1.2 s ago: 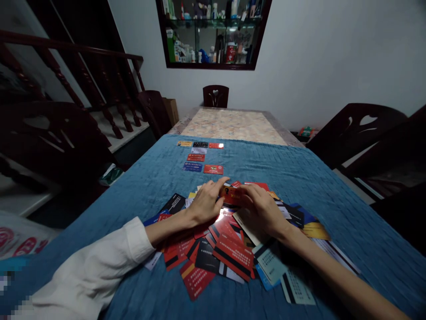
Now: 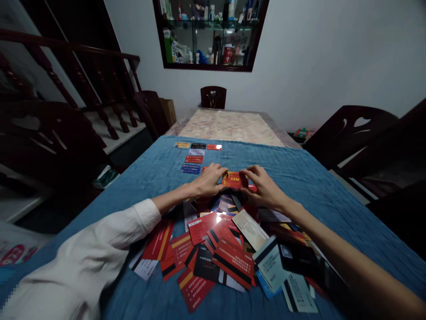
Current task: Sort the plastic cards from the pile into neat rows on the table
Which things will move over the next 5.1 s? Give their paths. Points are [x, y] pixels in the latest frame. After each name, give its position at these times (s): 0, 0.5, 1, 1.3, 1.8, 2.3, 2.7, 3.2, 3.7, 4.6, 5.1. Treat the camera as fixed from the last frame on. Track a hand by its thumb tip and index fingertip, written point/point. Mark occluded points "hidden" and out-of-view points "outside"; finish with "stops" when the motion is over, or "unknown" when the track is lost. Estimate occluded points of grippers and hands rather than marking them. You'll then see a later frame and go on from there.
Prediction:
black card with cream back: [250, 229] [250, 229] [250, 229] [250, 229] [250, 229] [250, 229] [250, 229] [250, 229] [247, 230] [248, 229] [245, 208]
left hand: [223, 186]/[228, 175] [225, 179]/[228, 172] [225, 178]/[225, 175] [225, 178]/[225, 175] [224, 178]/[223, 176] [232, 183]/[240, 176] [238, 217]/[251, 209] [238, 228]/[245, 225] [235, 230]/[237, 226] [240, 231]/[231, 228] [232, 212]/[238, 214]
right hand: [242, 187]/[238, 175] [242, 179]/[238, 172] [240, 179]/[237, 173] [239, 179]/[237, 174] [239, 179]/[237, 173] [242, 179]/[239, 171] [253, 196]/[247, 193] [250, 216]/[248, 215] [246, 234]/[242, 221] [248, 241]/[242, 224] [256, 220]/[242, 216]

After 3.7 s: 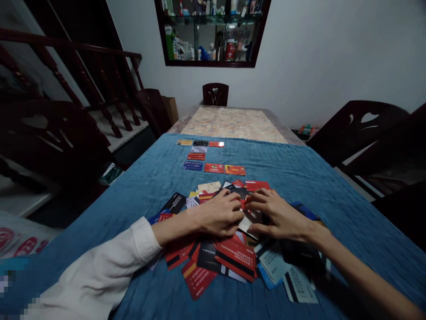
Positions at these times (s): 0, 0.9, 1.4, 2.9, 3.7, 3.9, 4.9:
black card with cream back: [249, 225] [250, 223] [248, 203] [252, 199] [244, 202] [241, 199] [218, 184]
left hand: [237, 224]/[239, 221] [242, 225]/[234, 222] [234, 207]/[240, 209] [234, 205]/[243, 200] [233, 204]/[236, 206] [229, 200]/[231, 200] [206, 190]/[211, 174]
right hand: [248, 228]/[244, 215] [250, 234]/[244, 219] [258, 215]/[244, 211] [256, 197]/[251, 195] [243, 204]/[242, 198] [244, 206]/[241, 195] [229, 192]/[224, 177]

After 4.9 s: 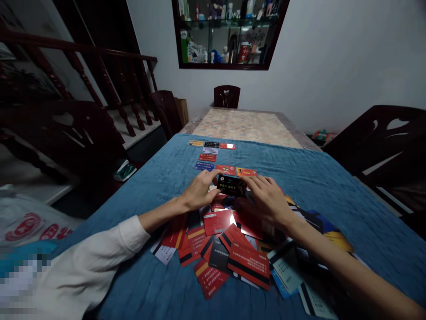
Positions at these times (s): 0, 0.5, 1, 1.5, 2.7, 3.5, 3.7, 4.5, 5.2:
black card with cream back: [231, 186] [207, 178] [200, 178] stops
red card with text and black stripe: [249, 264] [249, 264] [249, 264] [249, 264] [249, 264] [249, 264] [249, 264] [236, 232] [228, 216]
left hand: [218, 190]/[224, 175] [197, 184]/[204, 170] [194, 183]/[199, 172] [194, 181]/[198, 174] [195, 179]/[198, 175] [238, 247]/[239, 230] [246, 284]/[248, 254] [225, 246]/[234, 233] [221, 223]/[223, 226]
right hand: [242, 194]/[236, 179] [216, 186]/[214, 171] [210, 184]/[210, 177] [208, 183]/[210, 179] [212, 183]/[209, 177] [241, 207]/[234, 206] [246, 218]/[238, 216] [243, 227]/[238, 226] [240, 225]/[230, 221]

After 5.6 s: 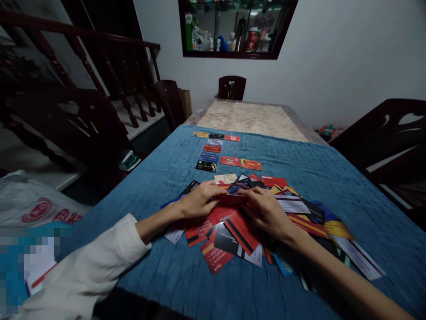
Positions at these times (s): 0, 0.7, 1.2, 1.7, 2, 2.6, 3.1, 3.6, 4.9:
red card with text and black stripe: [232, 198] [231, 197] [230, 194] [232, 186] [227, 177] [215, 155] [212, 146] stops
left hand: [217, 200]/[231, 197] [214, 201]/[232, 190] [217, 198]/[230, 189] [218, 190]/[229, 176] [215, 183]/[223, 167] [208, 161]/[213, 150] [204, 150]/[208, 148] unknown
right hand: [244, 203]/[235, 195] [243, 203]/[233, 192] [243, 202]/[234, 187] [243, 194]/[239, 178] [238, 185]/[233, 169] [224, 163]/[222, 151] [220, 151]/[219, 146] [218, 153]/[218, 149] [218, 153]/[217, 151]

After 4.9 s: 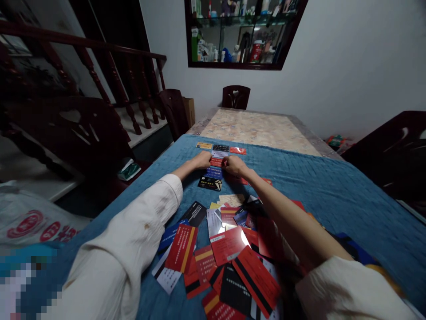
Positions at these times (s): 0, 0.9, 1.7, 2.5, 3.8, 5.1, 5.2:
red card with round gold emblem: [270, 240] [270, 240] [270, 240] [264, 229] [258, 211] [254, 207] [255, 206]
left hand: [210, 165]/[210, 166] [223, 181]/[229, 176] [293, 269]/[269, 233] [264, 244]/[259, 230] [242, 212]/[252, 216] [240, 212]/[251, 206] [240, 213]/[252, 204]
right hand: [223, 166]/[222, 165] [247, 183]/[242, 180] [279, 225]/[259, 223] [277, 231]/[261, 220] [274, 214]/[263, 212] [270, 216]/[259, 200] [270, 216]/[258, 200]

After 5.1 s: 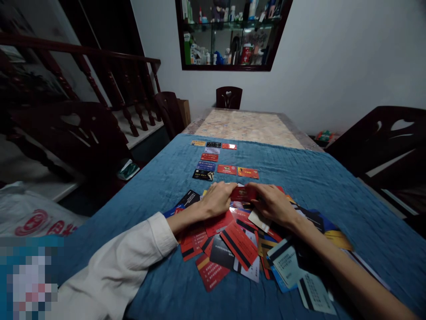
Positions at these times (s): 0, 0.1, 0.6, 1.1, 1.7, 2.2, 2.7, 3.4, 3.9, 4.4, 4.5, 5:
red card with round gold emblem: [242, 194] [243, 193] [244, 193] [242, 186] [231, 170] [228, 168] stops
left hand: [229, 197]/[238, 192] [228, 198]/[239, 190] [229, 198]/[238, 182] [228, 194]/[236, 178] [219, 175]/[225, 166] [217, 172]/[222, 167] [218, 172]/[221, 170] [217, 172]/[221, 172] [218, 173]/[223, 174] [225, 193]/[233, 191] [225, 199]/[234, 196] [228, 241]/[243, 229]
right hand: [255, 199]/[245, 186] [254, 199]/[244, 186] [254, 199]/[245, 185] [253, 195]/[247, 178] [239, 178]/[237, 165] [235, 175]/[233, 167] [234, 175]/[232, 167] [234, 175]/[231, 170] [234, 175]/[231, 170] [239, 178]/[235, 172] [241, 182]/[236, 176] [246, 207]/[239, 202]

